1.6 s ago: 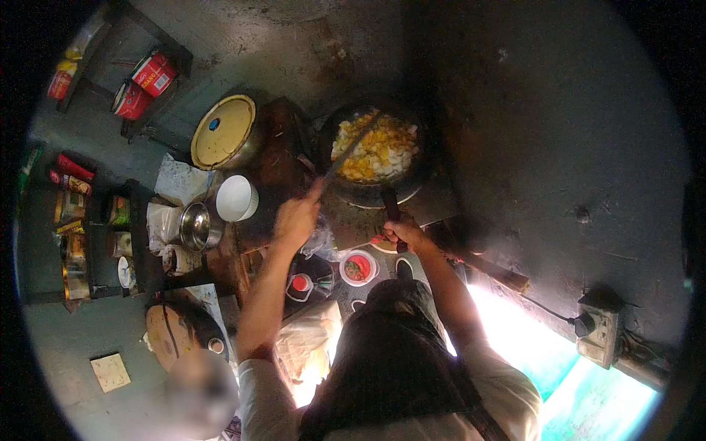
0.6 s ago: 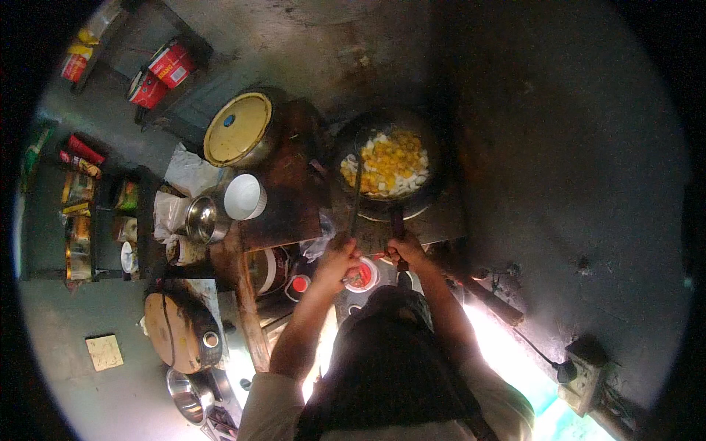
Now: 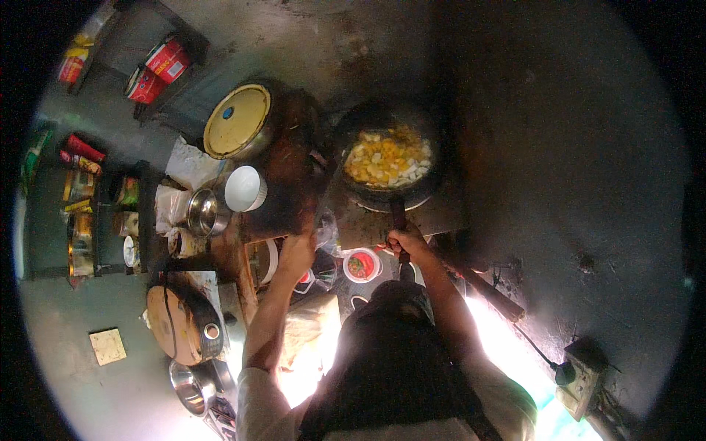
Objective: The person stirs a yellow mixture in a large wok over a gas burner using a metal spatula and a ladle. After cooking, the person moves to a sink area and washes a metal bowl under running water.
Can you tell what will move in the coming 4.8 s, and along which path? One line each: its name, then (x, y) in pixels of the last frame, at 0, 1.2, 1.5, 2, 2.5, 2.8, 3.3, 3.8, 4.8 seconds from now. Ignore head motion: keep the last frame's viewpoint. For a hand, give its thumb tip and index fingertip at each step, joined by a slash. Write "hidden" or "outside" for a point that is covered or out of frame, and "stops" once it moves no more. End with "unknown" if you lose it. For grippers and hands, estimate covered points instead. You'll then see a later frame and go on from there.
black wok with handle: (387, 152) (377, 167) (372, 174) (385, 165) (384, 167) (386, 158) (380, 147) (383, 148) (388, 151)
long-handled metal ladle: (327, 187) (322, 233) (320, 242) (334, 224) (323, 206) (331, 178) (357, 160) (351, 174) (349, 188)
left hand: (313, 239)/(313, 226) (287, 297)/(287, 273) (290, 304)/(288, 279) (296, 298)/(296, 274) (290, 284)/(287, 259) (314, 228)/(313, 206) (334, 209)/(339, 182) (346, 225)/(342, 209) (330, 242)/(329, 219)
right hand: (390, 234)/(395, 238) (387, 268)/(390, 277) (386, 269)/(388, 277) (395, 244)/(393, 251) (396, 263)/(395, 271) (395, 265)/(395, 265) (383, 234)/(387, 238) (384, 231)/(387, 231) (387, 234)/(390, 227)

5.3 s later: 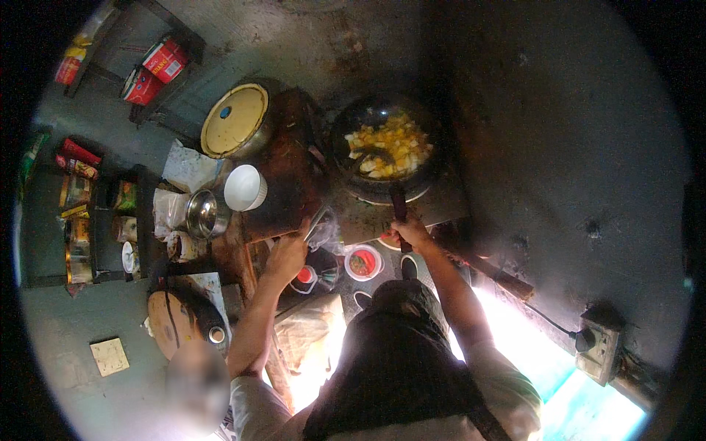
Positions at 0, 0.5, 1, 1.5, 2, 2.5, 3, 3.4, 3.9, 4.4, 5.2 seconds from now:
long-handled metal ladle: (338, 193) (360, 176) (359, 168) (351, 147) (326, 210) (323, 218) (326, 213) (327, 181) (360, 170) (358, 157) (351, 156)
left hand: (299, 245)/(301, 222) (314, 227)/(324, 199) (342, 235)/(336, 214) (347, 199)/(340, 177) (288, 279)/(288, 248) (292, 283)/(290, 257) (291, 281)/(287, 257) (296, 256)/(293, 232) (336, 227)/(336, 200) (324, 218)/(329, 192) (338, 208)/(337, 180)
right hand: (391, 224)/(394, 225) (394, 227)/(397, 224) (389, 226)/(391, 227) (384, 225)/(386, 228) (390, 244)/(395, 248) (393, 236)/(387, 235) (399, 239)/(398, 248) (395, 226)/(397, 236) (399, 223)/(404, 224) (397, 225)/(402, 226) (380, 228)/(388, 217)

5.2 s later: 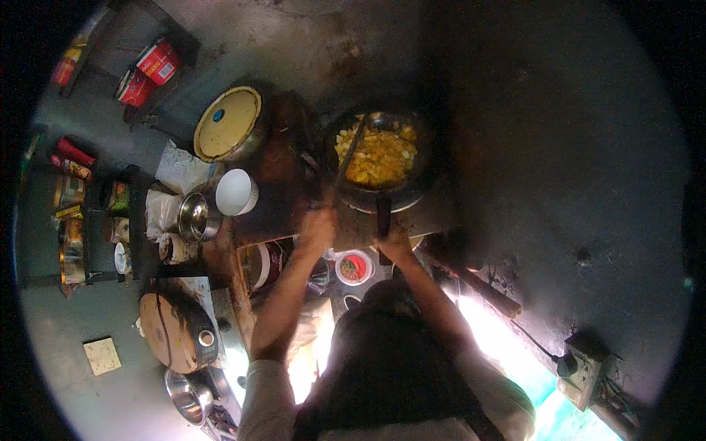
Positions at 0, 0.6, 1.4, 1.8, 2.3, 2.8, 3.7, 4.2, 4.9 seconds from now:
long-handled metal ladle: (346, 163) (358, 177) (370, 175) (364, 187) (348, 173) (331, 191) (377, 171) (351, 175) (363, 190)
left hand: (330, 216)/(330, 187) (350, 234)/(351, 222) (359, 234)/(353, 215) (342, 256)/(341, 227) (320, 223)/(325, 198) (287, 259)/(293, 231) (351, 220)/(351, 197) (341, 237)/(333, 223) (348, 256)/(342, 231)
right hand: (373, 235)/(381, 225) (374, 235)/(384, 223) (377, 236)/(390, 218) (374, 242)/(388, 220) (382, 240)/(393, 221) (385, 239)/(393, 224) (386, 243)/(391, 222) (385, 243)/(389, 226) (385, 229)/(388, 233)

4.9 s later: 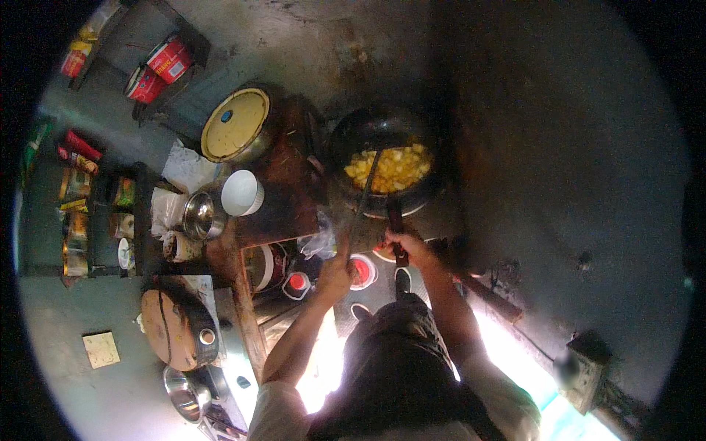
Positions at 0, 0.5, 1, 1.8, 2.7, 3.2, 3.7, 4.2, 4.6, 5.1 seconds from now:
black wok with handle: (385, 152) (375, 169) (381, 167) (377, 151) (387, 150) (384, 155) (383, 152) (387, 155) (385, 155) (378, 152)
long-handled metal ladle: (365, 194) (327, 249) (351, 244) (367, 170) (348, 168) (359, 170) (333, 173) (354, 204) (347, 210) (341, 194)
left hand: (349, 259)/(344, 234) (299, 311)/(297, 287) (329, 305)/(326, 277) (345, 221)/(345, 197) (289, 211)/(306, 187) (331, 226)/(332, 201) (332, 224)/(329, 212) (356, 253)/(355, 244) (322, 279)/(316, 258) (328, 244)/(329, 241)
right hand: (386, 233)/(389, 237) (387, 270)/(388, 276) (391, 267)/(389, 250) (390, 234)/(394, 239) (392, 238)/(395, 240) (397, 244)/(402, 232) (395, 241)/(405, 233) (386, 242)/(390, 237) stops

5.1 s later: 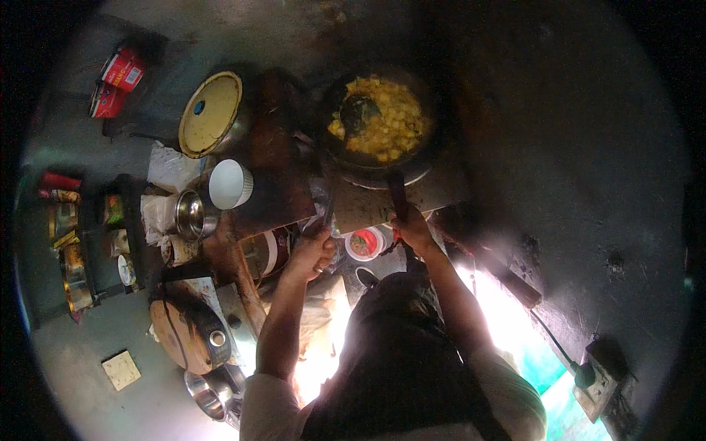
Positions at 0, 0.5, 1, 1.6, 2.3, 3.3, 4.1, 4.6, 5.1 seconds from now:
long-handled metal ladle: (340, 171) (360, 156) (365, 138) (342, 158) (333, 152) (377, 164) (358, 137) (366, 136) (382, 163)
left hand: (330, 227)/(331, 224) (341, 226)/(339, 213) (333, 206)/(333, 177) (316, 229)/(313, 201) (332, 217)/(332, 209) (357, 218)/(356, 212) (351, 199)/(344, 187) (359, 182)/(363, 186) (359, 216)/(363, 216)

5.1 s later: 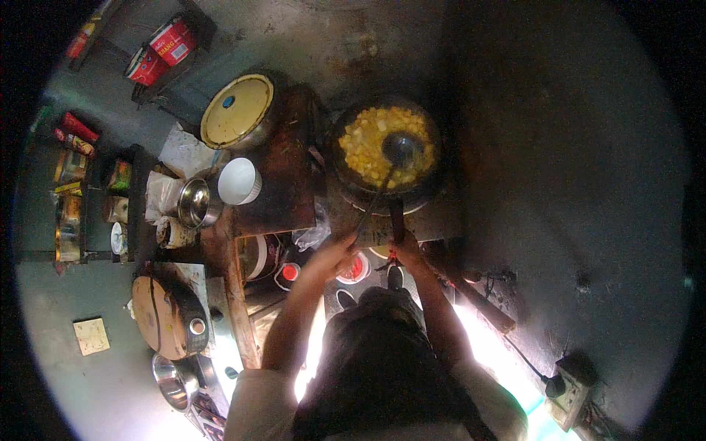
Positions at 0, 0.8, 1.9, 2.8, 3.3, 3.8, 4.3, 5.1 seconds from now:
black wok with handle: (387, 148) (388, 150) (388, 151) (390, 149) (381, 157) (384, 172) (375, 184) (386, 152)
long-handled metal ladle: (381, 191) (351, 163) (344, 194) (341, 159) (316, 210) (305, 245) (287, 226) (347, 188)
left hand: (353, 235)/(356, 236) (330, 227)/(331, 198) (290, 249)/(305, 223) (328, 214)/(329, 188) (265, 279)/(274, 252) (269, 301)/(274, 277) (264, 295)/(261, 271) (332, 250)/(329, 233)
right hand: (388, 242)/(391, 234) (388, 243)/(391, 238) (388, 246)/(391, 239) (390, 247)/(393, 246) (379, 244)/(381, 247) (390, 259)/(390, 269) (384, 277)/(381, 278) (385, 240)/(389, 238)

